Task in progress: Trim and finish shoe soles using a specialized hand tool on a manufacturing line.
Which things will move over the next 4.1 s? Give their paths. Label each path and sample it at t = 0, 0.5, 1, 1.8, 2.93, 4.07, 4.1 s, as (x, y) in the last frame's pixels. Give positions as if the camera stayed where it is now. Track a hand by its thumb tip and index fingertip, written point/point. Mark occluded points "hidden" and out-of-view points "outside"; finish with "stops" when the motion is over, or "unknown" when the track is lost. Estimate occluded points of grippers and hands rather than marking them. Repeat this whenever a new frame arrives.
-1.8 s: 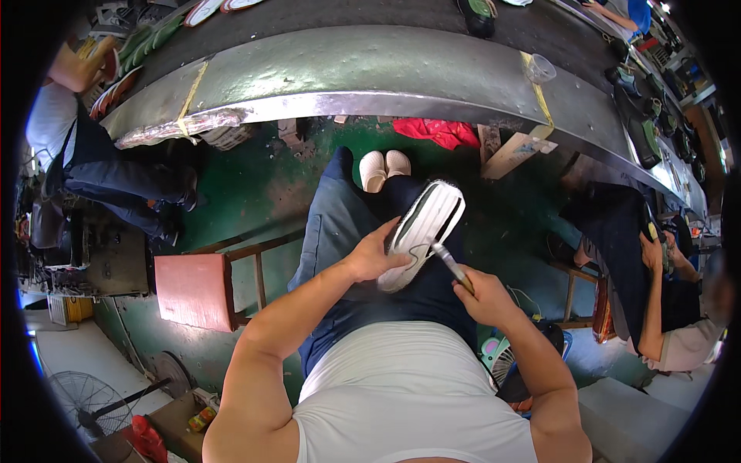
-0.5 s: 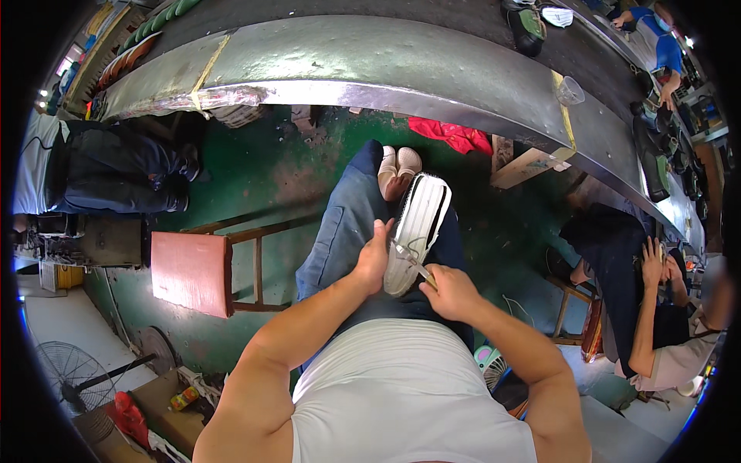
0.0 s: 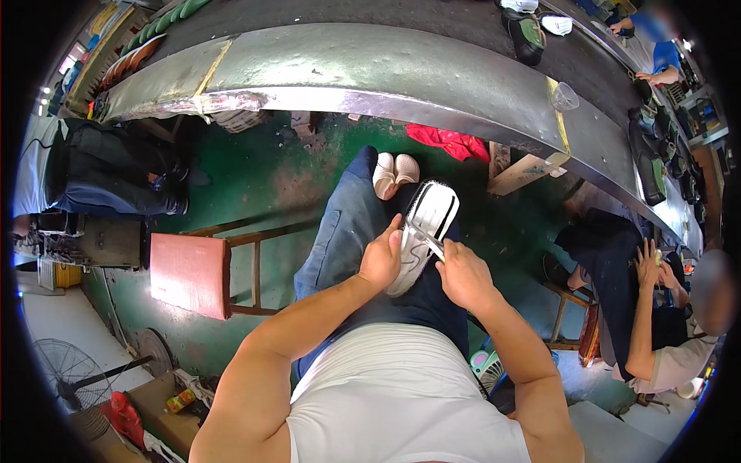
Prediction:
black shoe with white sole and green last: (421, 234) (424, 233) (422, 239) (431, 220) (418, 246) stops
metal lasting pliers: (432, 244) (456, 222) (442, 246) (480, 264) (438, 268) (462, 239) (462, 236)
left hand: (395, 231)/(396, 217) (415, 244)/(423, 215) (404, 254)/(389, 231) (402, 242)/(402, 188) (406, 245)/(394, 247) (426, 238)/(406, 221) (427, 239)/(406, 222)
right hand: (438, 266)/(446, 247) (449, 231)/(455, 234) (436, 261)/(445, 261) (462, 284)/(463, 272) (444, 297)/(446, 285) (459, 273)/(457, 277) (457, 264)/(456, 268)

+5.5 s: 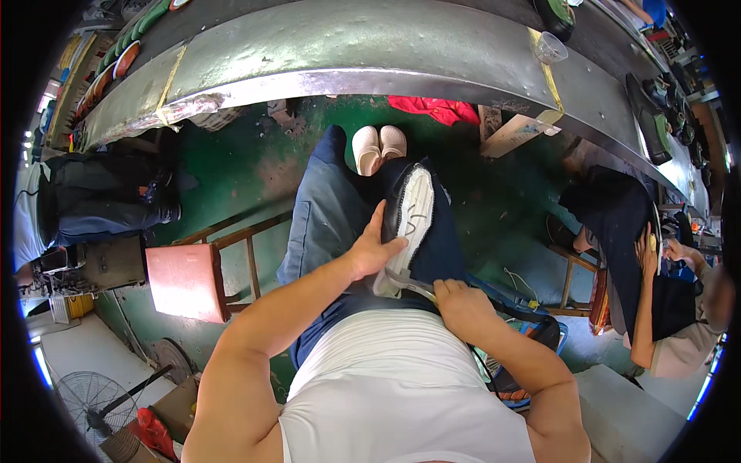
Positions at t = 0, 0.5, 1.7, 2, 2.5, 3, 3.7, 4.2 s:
black shoe with white sole and green last: (405, 227) (404, 228) (367, 129) (364, 153) (366, 127) (356, 87) outside outside
metal lasting pliers: (417, 287) (440, 262) (433, 262) stops
left hand: (405, 242)/(383, 202) (399, 262)/(376, 220) (334, 93)/(393, 100) (334, 106)/(389, 105) (340, 112)/(394, 111) (347, 133)/(378, 103) (396, 46)/(385, 40) outside
right hand: (442, 302)/(443, 291) (448, 289)/(450, 294) (438, 233)/(440, 207) (405, 199)/(412, 161) (408, 206)/(408, 202) (397, 190)/(407, 170) (468, 57)/(474, 35) (445, 52)/(451, 50)

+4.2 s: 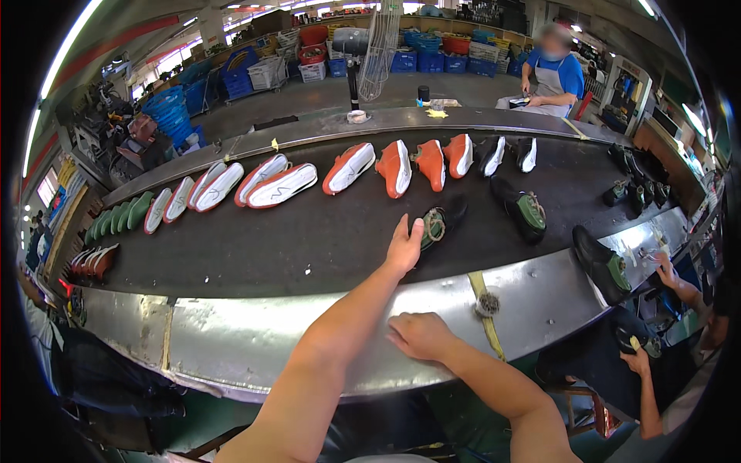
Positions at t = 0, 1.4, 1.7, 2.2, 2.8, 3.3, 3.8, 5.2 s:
black shoe with white sole and green last: (438, 225) (446, 272) stops
metal lasting pliers: (424, 448) (424, 448) outside (442, 448) (403, 454) (399, 446) (416, 431) (414, 457)
orange shoe with white sole: (348, 169) (219, 322) (214, 318) stops
orange shoe with white sole: (395, 168) (257, 356) (266, 341) outside outside outside outside (390, 456)
left hand: (416, 216)/(408, 216) (237, 392)/(222, 367) (285, 327)/(271, 297) (337, 448)/(320, 416) (355, 454)/(353, 433) (356, 453)/(359, 433) (367, 448)/(365, 428) (364, 460)/(372, 445)
right hand: (392, 337)/(397, 328) (398, 437)/(407, 432) outside outside outside outside outside outside

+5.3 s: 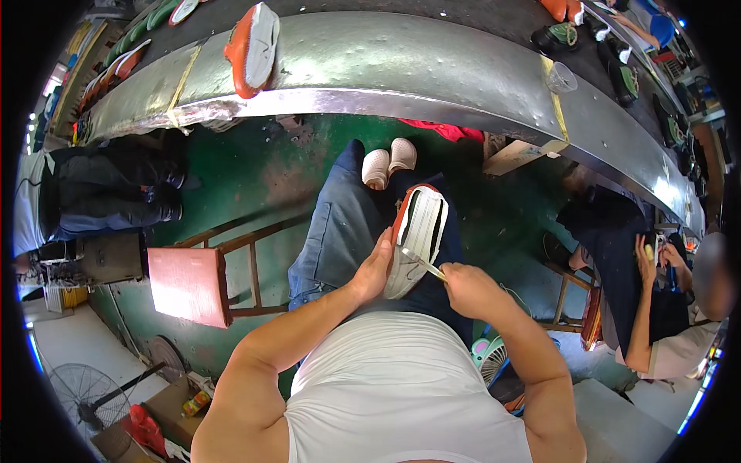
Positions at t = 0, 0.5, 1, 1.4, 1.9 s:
metal lasting pliers: (426, 266) (430, 238) (455, 210) (429, 240) (467, 255)
orange shoe with white sole: (416, 240) (416, 234) (418, 231) (412, 239) (420, 224)
left hand: (385, 238)/(392, 229) (390, 237)/(390, 221) (409, 253)/(422, 226) (398, 262)/(387, 227) (389, 258)/(393, 195)
right hand: (443, 286)/(449, 280) (443, 262)/(449, 245) (449, 241)/(451, 238) (443, 260)/(444, 262) (464, 270)/(454, 270)

